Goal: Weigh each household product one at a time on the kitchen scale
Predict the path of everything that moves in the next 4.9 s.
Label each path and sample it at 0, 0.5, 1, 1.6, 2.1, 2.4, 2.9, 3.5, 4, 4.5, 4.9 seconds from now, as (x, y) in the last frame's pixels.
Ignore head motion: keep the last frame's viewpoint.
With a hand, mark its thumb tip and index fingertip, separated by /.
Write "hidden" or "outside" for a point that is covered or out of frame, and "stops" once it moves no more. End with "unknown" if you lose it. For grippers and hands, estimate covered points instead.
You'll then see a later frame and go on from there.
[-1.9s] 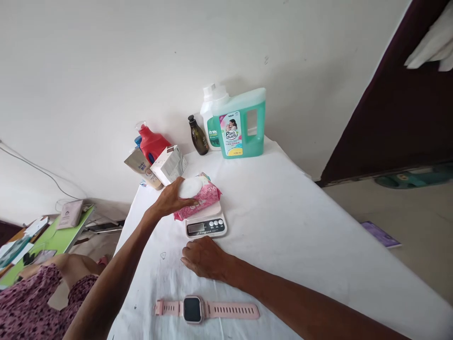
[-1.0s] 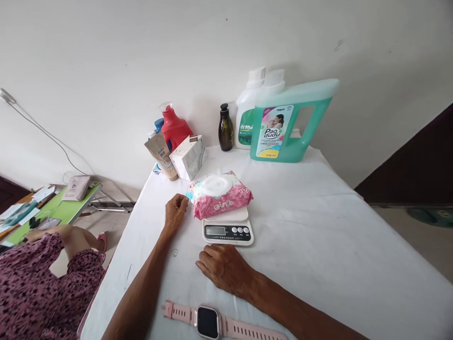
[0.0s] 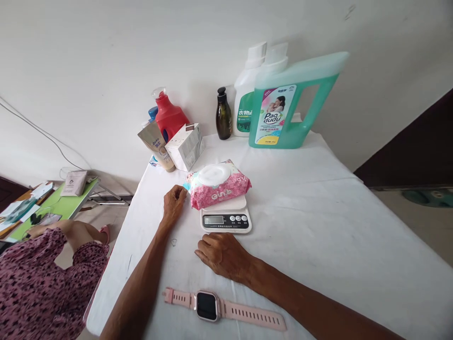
pink wet wipes pack: (218, 185) (218, 185) (218, 183) (167, 195) (152, 182) stops
dark olive pump bottle: (224, 116) (224, 116) (224, 116) (224, 116) (224, 116) (224, 116) (227, 116) (225, 122) (214, 164) (212, 174) (208, 172)
left hand: (185, 191)/(184, 197) (177, 183)/(183, 182) (216, 201)/(203, 169) (165, 205)/(151, 193) (154, 185)/(138, 185) (161, 183)/(132, 179) (230, 104)/(217, 95) (228, 104)/(222, 102) (224, 141)/(215, 138) (218, 156)/(211, 148) (183, 185)/(187, 190)
right hand: (199, 249)/(206, 254) (198, 250)/(206, 254) (198, 249)/(206, 254) (200, 248)/(208, 256) (200, 247)/(208, 256) (200, 250)/(206, 256) (194, 258)/(201, 258) (193, 257)/(201, 255) (195, 253)/(202, 251) (195, 252)/(203, 251) (198, 249)/(206, 253)

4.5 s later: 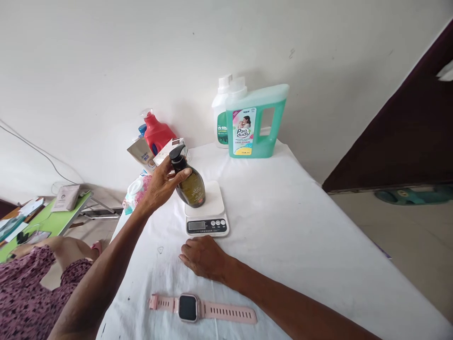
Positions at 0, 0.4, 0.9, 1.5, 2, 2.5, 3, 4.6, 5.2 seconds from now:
dark olive pump bottle: (190, 183) (190, 182) (190, 182) (190, 182) (190, 182) (186, 181) (154, 177) stops
translucent green detergent jug: (253, 123) (253, 123) (253, 123) (253, 123) (253, 123) (253, 123) (253, 123) (254, 124) (250, 136)
left hand: (190, 169)/(187, 162) (167, 194)/(172, 199) (177, 204)/(177, 209) (177, 205)/(177, 209) (172, 197)/(174, 199) (194, 190)/(179, 182) (161, 182)/(149, 180) (261, 111)/(246, 107) (260, 119)/(240, 114)

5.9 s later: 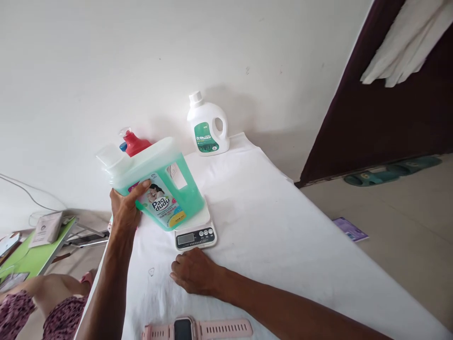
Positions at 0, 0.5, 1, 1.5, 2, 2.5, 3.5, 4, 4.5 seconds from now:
translucent green detergent jug: (157, 187) (160, 188) (161, 186) (161, 186) (161, 186) (161, 186) (161, 183) (169, 152) (168, 159)
left hand: (151, 182)/(138, 164) (151, 187)/(138, 165) (131, 217)/(153, 208) (148, 220)/(161, 222) (150, 220)/(161, 226) (147, 222)/(159, 221) (165, 186)/(155, 185) (175, 148)/(160, 146) (175, 154)/(154, 149)

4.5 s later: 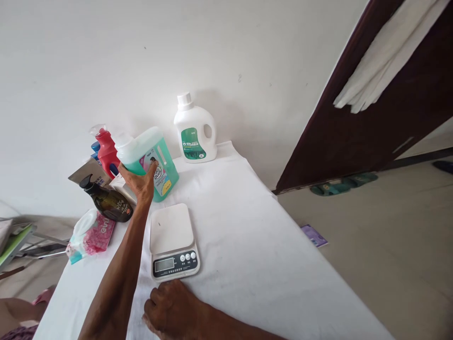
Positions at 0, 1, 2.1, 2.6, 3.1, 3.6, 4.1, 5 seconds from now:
white detergent jug with green label: (195, 131) (195, 137) hidden (146, 203) (147, 203) (151, 203) (178, 188) (178, 188)
left hand: (157, 162)/(132, 154) (141, 236)/(146, 242) (131, 242)/(137, 245) (129, 241)/(135, 241) (129, 241)/(135, 241) (130, 241)/(135, 242) (132, 243)/(137, 242) (139, 243)/(140, 242)
right hand: (144, 318)/(155, 312) (196, 131)/(209, 134) unknown

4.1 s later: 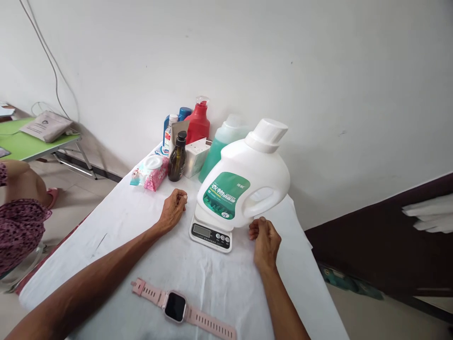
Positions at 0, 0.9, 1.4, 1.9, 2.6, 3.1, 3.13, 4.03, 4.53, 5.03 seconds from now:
white detergent jug with green label: (246, 182) (246, 182) (246, 182) (246, 182) (250, 176) (226, 171) (223, 169) (149, 181) (150, 175) (150, 175)
left hand: (186, 196)/(186, 198) (189, 200)/(188, 199) (189, 201)/(189, 200) (190, 201)/(189, 201) (193, 199)/(190, 206) (191, 237)/(174, 244) (192, 243)/(174, 249) (192, 247)/(177, 254) (194, 244)/(180, 252) (195, 246)/(181, 250)
right hand: (259, 215)/(253, 225) (248, 219)/(249, 225) (247, 220)/(248, 226) (247, 219)/(248, 227) (279, 180)/(270, 191) (232, 169)/(250, 196) (228, 168)/(247, 195) (171, 172)/(175, 187) (194, 167)/(200, 171) (172, 138)/(178, 135)

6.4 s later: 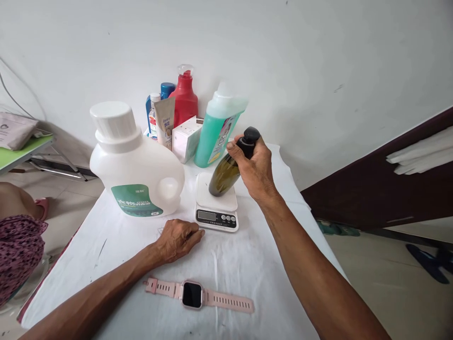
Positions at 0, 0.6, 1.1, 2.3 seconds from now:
left hand: (201, 231)/(187, 242) (201, 230)/(186, 240) (202, 230)/(186, 240) (200, 314)/(207, 286)
right hand: (225, 142)/(233, 143) (263, 189)/(253, 197) (251, 192)/(249, 198) (251, 190)/(249, 198)

